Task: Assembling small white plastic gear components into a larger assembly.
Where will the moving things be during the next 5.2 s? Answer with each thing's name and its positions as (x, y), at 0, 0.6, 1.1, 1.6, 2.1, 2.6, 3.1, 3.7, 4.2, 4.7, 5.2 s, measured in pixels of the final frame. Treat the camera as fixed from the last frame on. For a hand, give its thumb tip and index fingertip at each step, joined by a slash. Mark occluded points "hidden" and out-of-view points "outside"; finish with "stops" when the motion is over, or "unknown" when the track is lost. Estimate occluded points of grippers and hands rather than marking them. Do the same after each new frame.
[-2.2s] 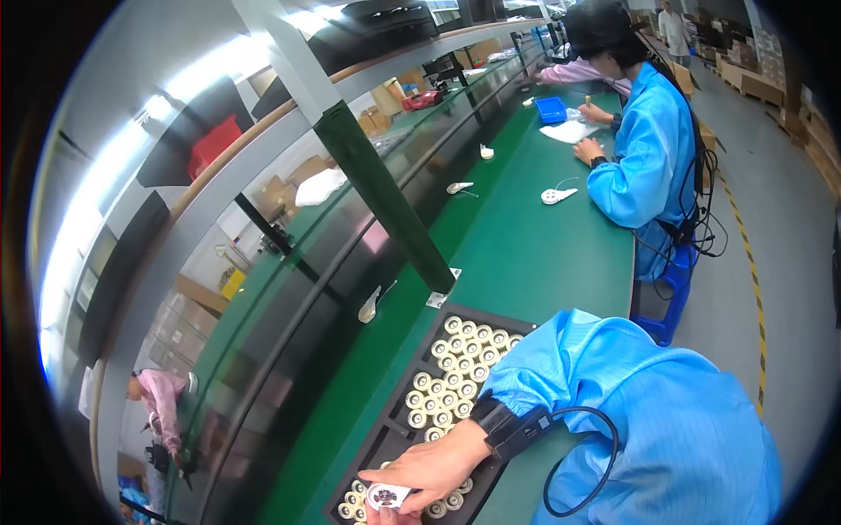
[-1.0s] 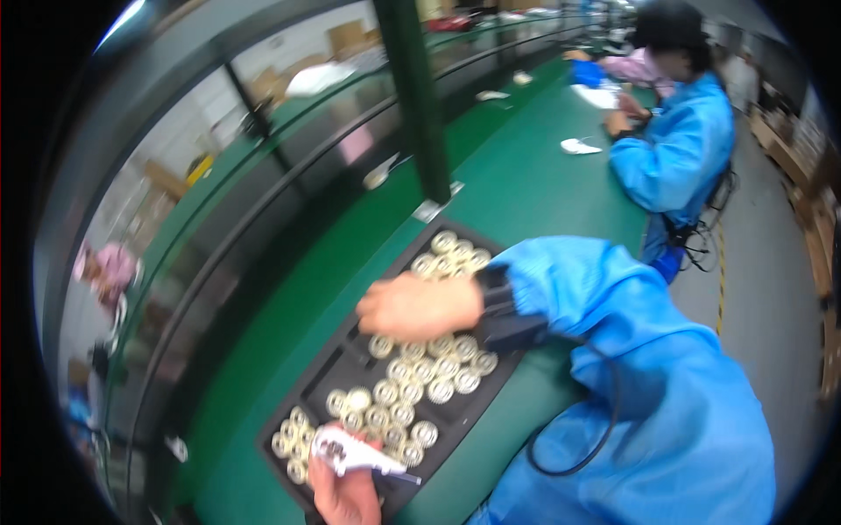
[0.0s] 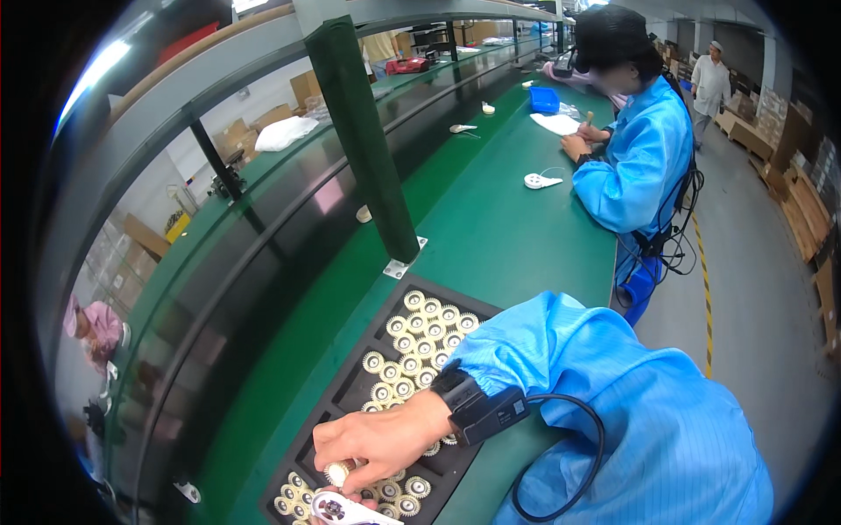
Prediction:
white plastic housing with wire: (344, 511) outside outside outside outside outside outside outside outside outside (276, 483)
cream plastic gear: (338, 472) (303, 517) (339, 498) (324, 486) (320, 481) (322, 507) (339, 516) outside outside outside (277, 472)
left hand: outside/(322, 496) outside/(313, 491) outside/(299, 500) outside/(304, 492) (314, 513)/(320, 494) (318, 502)/(336, 473) (326, 507)/(348, 482) (350, 512)/(351, 492) outside/(343, 512) (319, 521)/(303, 493) (341, 519)/(347, 498)
right hand: (354, 491)/(325, 472) (356, 495)/(319, 482) (352, 493)/(329, 476) (328, 487)/(325, 471) (330, 463)/(300, 449) (362, 481)/(328, 466) (369, 494)/(340, 480) (378, 509)/(351, 500) outside (346, 498)/(328, 486) (273, 353)/(267, 326)

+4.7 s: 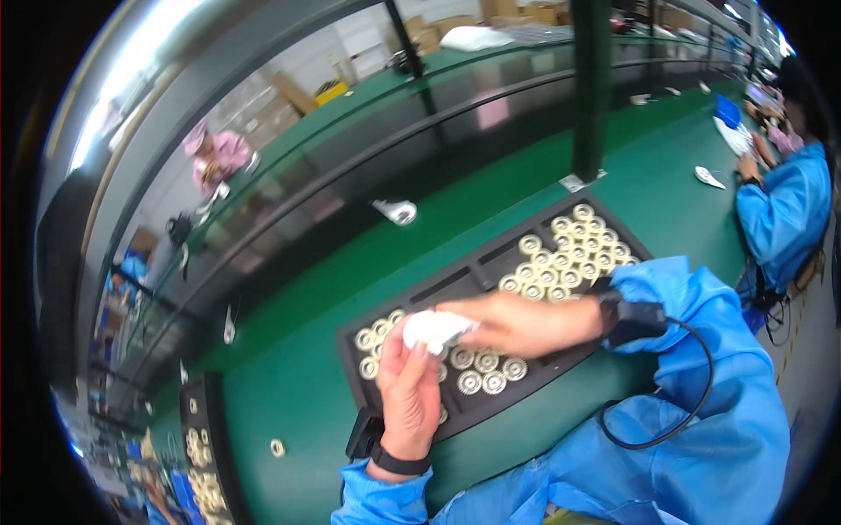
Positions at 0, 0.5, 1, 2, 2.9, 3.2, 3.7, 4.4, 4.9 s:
white plastic housing with wire: (436, 329) (465, 257) (489, 195) stops
white plastic housing with wire: (398, 211) (398, 211) (403, 326) (408, 358) (420, 364) (417, 372) (417, 378) (367, 306) (373, 280)
white plastic housing with wire: (229, 327) (229, 327) (229, 327) (229, 327) (229, 327) (229, 327) (229, 327) (229, 327) (329, 260)
cream plastic gear: (423, 329) (458, 256) (488, 193) (488, 193) (488, 193) (488, 193) (488, 193) hidden hidden
cream plastic gear: hidden hidden hidden (442, 310) (422, 349) (416, 359) (409, 362) (362, 307) (367, 280)
left hand: (420, 342)/(416, 313) (441, 350)/(455, 335) (404, 329)/(453, 315) (383, 331)/(428, 319) (394, 332)/(441, 319) (398, 331)/(448, 315) (404, 332)/(445, 312) (411, 340)/(413, 312) (405, 349)/(413, 324)
right hand: (460, 333)/(447, 316) (432, 200)/(436, 176) (443, 315)/(394, 303) (453, 316)/(445, 307) (458, 351)/(433, 327) (457, 354)/(433, 331) (453, 357)/(437, 331) (410, 298)/(381, 274) (359, 236)/(327, 233)

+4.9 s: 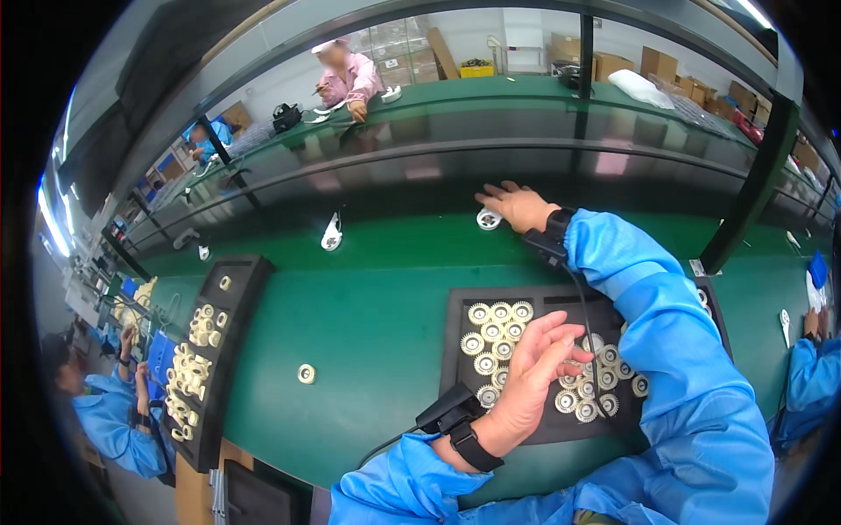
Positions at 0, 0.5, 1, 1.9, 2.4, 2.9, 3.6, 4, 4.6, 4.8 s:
white plastic housing with wire: (567, 256) (586, 235) stops
white plastic housing with wire: (489, 218) (553, 307) (555, 345) (448, 416) (485, 409) (378, 427) (366, 435) (382, 437) (499, 203) (512, 207)
cream plastic gear: (559, 254) (578, 232) stops
cream plastic gear: hidden hidden hidden hidden hidden (452, 379) (429, 394) (405, 407) (490, 201) (503, 205)
left hand: (566, 335)/(566, 316) (558, 296)/(539, 274) (529, 316)/(540, 292) (491, 339)/(524, 333) (527, 311)/(542, 317) (469, 343)/(504, 338) (471, 348)/(498, 346) (476, 358)/(494, 343) (480, 357)/(501, 336) (477, 362)/(498, 346)
right hand: (507, 214)/(479, 194) (608, 264)/(586, 256) (565, 352)/(579, 332) (537, 369)/(530, 333) (569, 324)/(552, 298) (522, 358)/(512, 327) (513, 372)/(502, 342) (503, 381)/(491, 335) (512, 214)/(504, 191) (497, 212)/(469, 188)

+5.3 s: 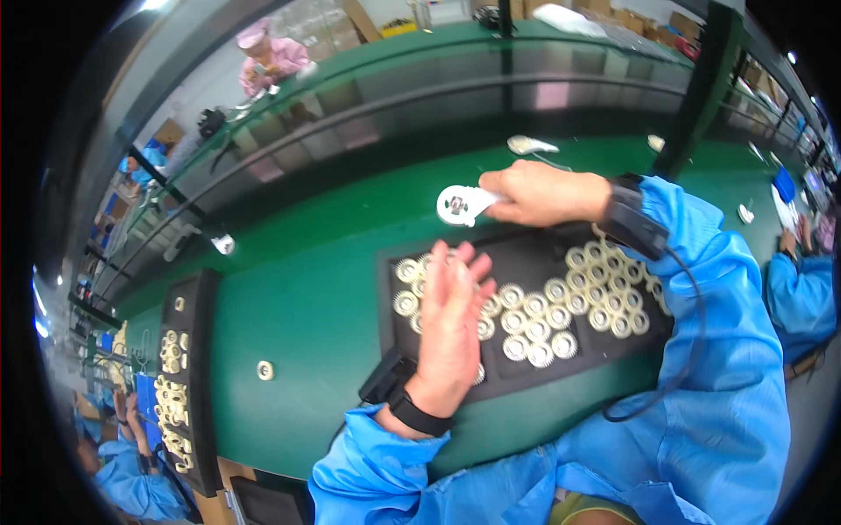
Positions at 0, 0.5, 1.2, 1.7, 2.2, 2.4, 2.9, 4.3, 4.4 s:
white plastic housing with wire: (465, 203) (475, 279) (501, 307) (499, 324) (491, 302) (506, 313) (508, 322) (457, 188) (458, 182)
cream plastic gear: hidden hidden hidden (525, 286) (529, 263) (523, 278) (520, 288) (456, 188) (457, 181)
left hand: (461, 267)/(454, 243) (435, 270)/(458, 238) (479, 269)/(509, 278) (494, 273)/(518, 281) (465, 273)/(492, 263) (479, 281)/(506, 274) (494, 285)/(512, 286) (475, 295)/(460, 263) (475, 303)/(465, 272)
right hand: (492, 213)/(495, 197) (514, 274)/(515, 294) (532, 294)/(511, 277) (523, 306)/(518, 281) (537, 290)/(516, 246) (529, 303)/(516, 264) (524, 310)/(522, 277) (466, 185)/(477, 189) (467, 183)/(476, 183)

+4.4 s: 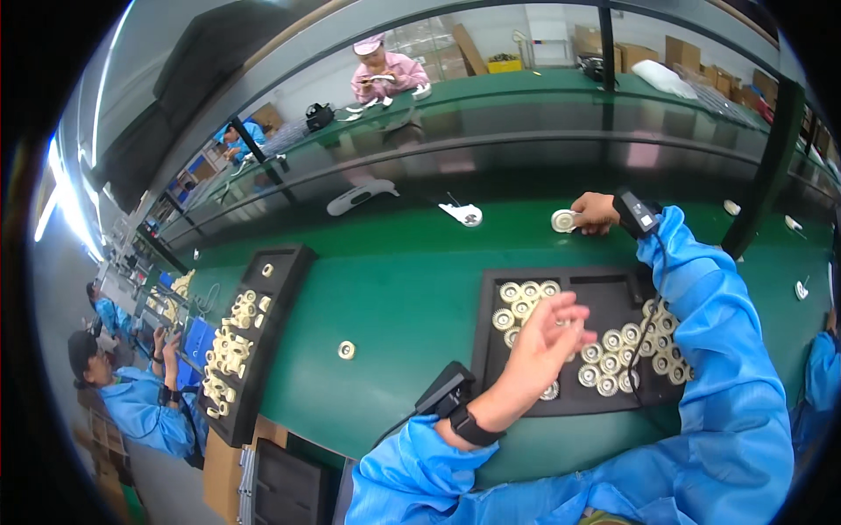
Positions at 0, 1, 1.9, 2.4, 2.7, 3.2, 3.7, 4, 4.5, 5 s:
white plastic housing with wire: (568, 220) (666, 206) stops
white plastic housing with wire: (464, 214) (509, 302) (536, 334) (579, 327) (590, 331) (593, 330) (602, 336) (600, 343) (590, 328) (543, 213)
cream plastic gear: (562, 220) (612, 195) (612, 195) (612, 195) (612, 195) (612, 195) (612, 195) (612, 195) (612, 195) hidden
cream plastic gear: hidden hidden (554, 354) (606, 297) (635, 291) (629, 303) (611, 321) (603, 328) (589, 317) (532, 215)
left hand: (577, 321)/(568, 296) (493, 296)/(541, 296) (527, 298)/(555, 298) (549, 293)/(589, 295) (557, 306)/(586, 300) (556, 313)/(585, 302) (576, 324)/(587, 314) (582, 328)/(589, 318) (571, 323)/(579, 301) (454, 301)/(430, 277)
right hand: (572, 223)/(579, 225) (541, 304)/(498, 287) (587, 341)/(578, 320) (612, 306)/(597, 271) (624, 316)/(613, 275) (616, 335)/(600, 284) (604, 348)/(602, 312) (602, 354)/(602, 320) (599, 351)/(603, 283) (564, 217)/(567, 212)

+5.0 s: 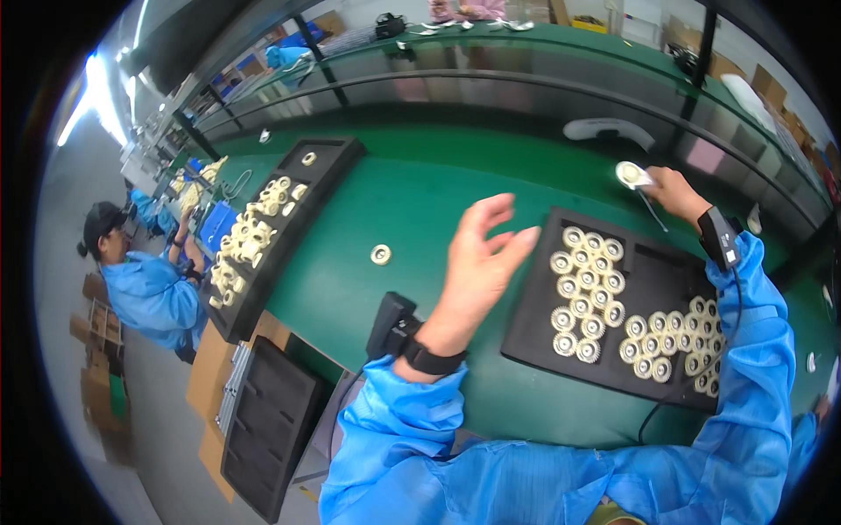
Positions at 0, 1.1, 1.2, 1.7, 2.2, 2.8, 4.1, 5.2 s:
white plastic housing with wire: (635, 176) (698, 205) (698, 205) (698, 205) (698, 205) (698, 205) hidden hidden
cream plastic gear: (628, 173) (692, 202) (692, 202) (692, 202) (692, 202) (692, 202) hidden hidden
black tray of loosely piled gears: (272, 231) (272, 231) (272, 231) (272, 224) (258, 242) (281, 215) (680, 204) (679, 189)
left hand: (534, 233)/(509, 200) (406, 274)/(380, 239) (364, 259)/(319, 232) (220, 310)/(233, 316) (221, 339)/(212, 321) (233, 353)/(228, 350) (547, 203)/(549, 162) (543, 158)/(533, 143)
right hand: (643, 189)/(646, 186) (732, 341)/(734, 322) (744, 349)/(743, 332) (732, 345)/(730, 327) (730, 346)/(731, 329) (752, 341)/(751, 323) (786, 268)/(785, 259) (788, 251)/(790, 243)

